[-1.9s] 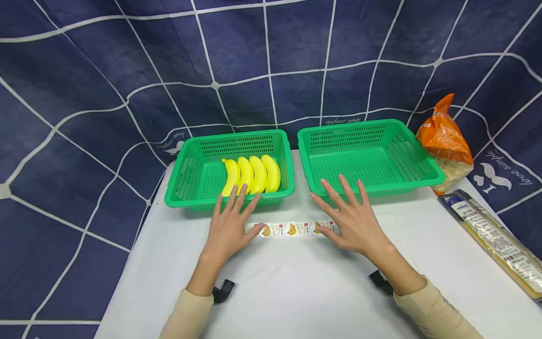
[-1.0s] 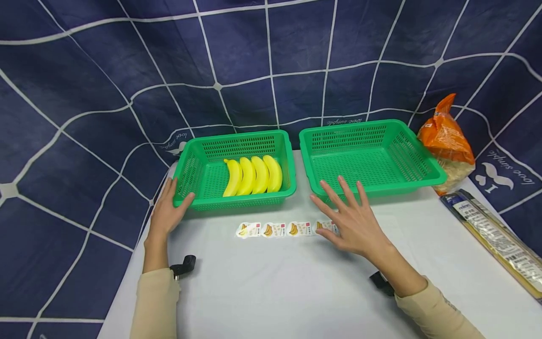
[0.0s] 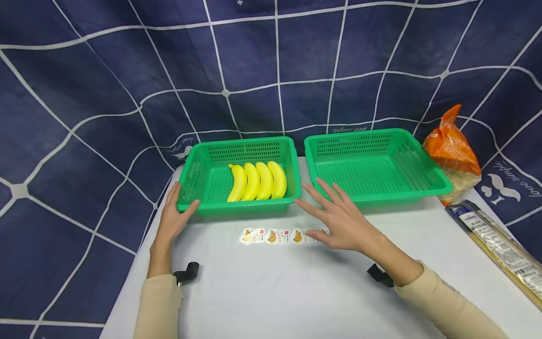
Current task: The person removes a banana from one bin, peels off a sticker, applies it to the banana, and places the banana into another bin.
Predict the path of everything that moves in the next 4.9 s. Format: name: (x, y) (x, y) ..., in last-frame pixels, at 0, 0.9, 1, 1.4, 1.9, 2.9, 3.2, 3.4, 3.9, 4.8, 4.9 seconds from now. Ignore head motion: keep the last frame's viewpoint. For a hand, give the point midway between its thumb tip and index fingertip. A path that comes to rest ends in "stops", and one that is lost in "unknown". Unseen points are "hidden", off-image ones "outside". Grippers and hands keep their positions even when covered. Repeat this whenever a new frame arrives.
yellow banana: (240, 182) (240, 182) (240, 182) (240, 182) (240, 182) (235, 184) (235, 183) (235, 183) (233, 174) (272, 173) (283, 181)
right hand: (298, 219) (234, 167) (233, 165) (235, 173) (228, 178) (228, 180) (228, 179) (228, 178) (228, 167) (267, 166) (277, 174)

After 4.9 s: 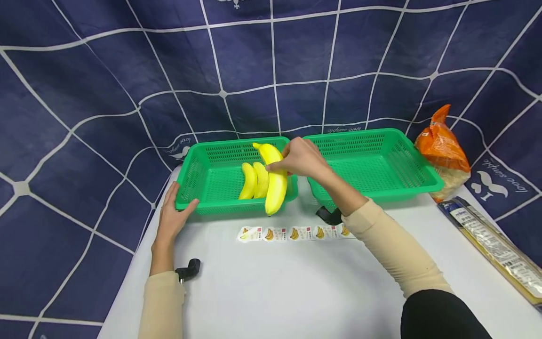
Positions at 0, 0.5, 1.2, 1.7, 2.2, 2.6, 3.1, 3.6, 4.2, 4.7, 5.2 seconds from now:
yellow banana: (277, 177) (315, 237) (319, 274) stops
left hand: (180, 192) (180, 191) (180, 191) (179, 191) (177, 192) (172, 202) (194, 219) (233, 240) (238, 243) unknown
right hand: (272, 171) (309, 223) (314, 262) (316, 267) (315, 265) (316, 261) (316, 253) (306, 244) (271, 238) (254, 235) (245, 236)

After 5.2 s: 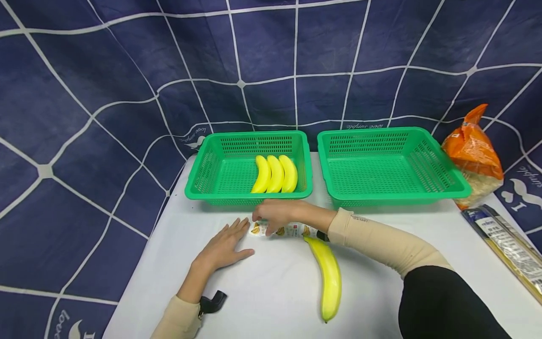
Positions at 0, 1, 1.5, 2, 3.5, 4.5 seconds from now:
white sticker with banana picture: (262, 229) (262, 229) (262, 229) (256, 228) (259, 229) (292, 220)
right hand: (256, 231) (248, 230) (245, 229) (246, 230) (255, 226) (291, 216)

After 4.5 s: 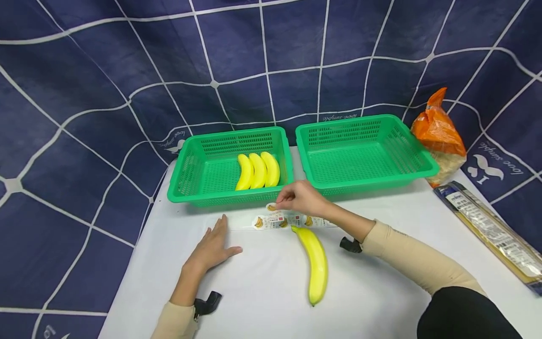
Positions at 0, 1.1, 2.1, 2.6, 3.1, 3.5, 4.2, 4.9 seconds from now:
white sticker with banana picture: (274, 213) (312, 221) (314, 246) stops
left hand: (228, 235) (298, 246) (307, 251) unknown
right hand: (273, 209) (313, 214) (312, 239) (312, 240) (311, 240) (311, 238) (311, 238) (315, 245)

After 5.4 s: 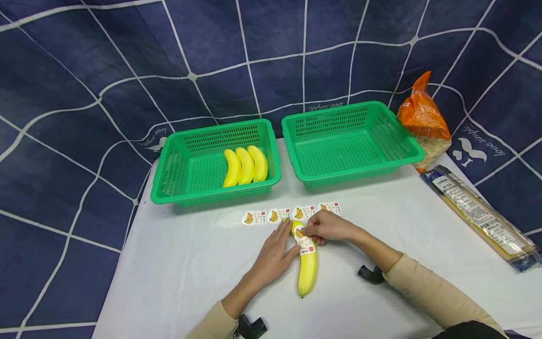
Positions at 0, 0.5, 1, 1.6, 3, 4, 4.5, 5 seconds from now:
yellow banana: (309, 257) (307, 257) (307, 257) (307, 257) (306, 257) (307, 259) (310, 259) (321, 250)
white sticker with banana picture: (305, 240) (304, 241) (303, 241) (304, 241) (303, 241) (302, 243) (306, 243) (317, 235)
left hand: (294, 236) (293, 232) (293, 230) (293, 231) (282, 207) (306, 161) (305, 160) (304, 157)
right hand: (305, 239) (305, 239) (306, 240) (312, 252) (299, 241) (299, 243) (301, 242) (312, 234)

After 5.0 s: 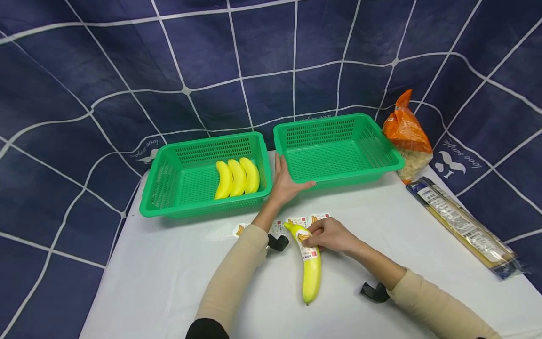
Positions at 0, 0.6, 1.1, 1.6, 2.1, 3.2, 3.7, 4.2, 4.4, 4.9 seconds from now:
yellow banana: (312, 260) (340, 223) (356, 160) (360, 139) (357, 144) (356, 155) stops
white sticker with banana picture: (307, 245) (334, 208) (351, 147) (353, 128) (353, 134) (351, 147) (352, 149) stops
left hand: (295, 167) (295, 167) (295, 167) (295, 168) (295, 169) (295, 169) (295, 169) (291, 175) (290, 178) (233, 178)
right hand: (303, 243) (329, 202) (349, 141) (351, 124) (351, 132) (352, 148) unknown

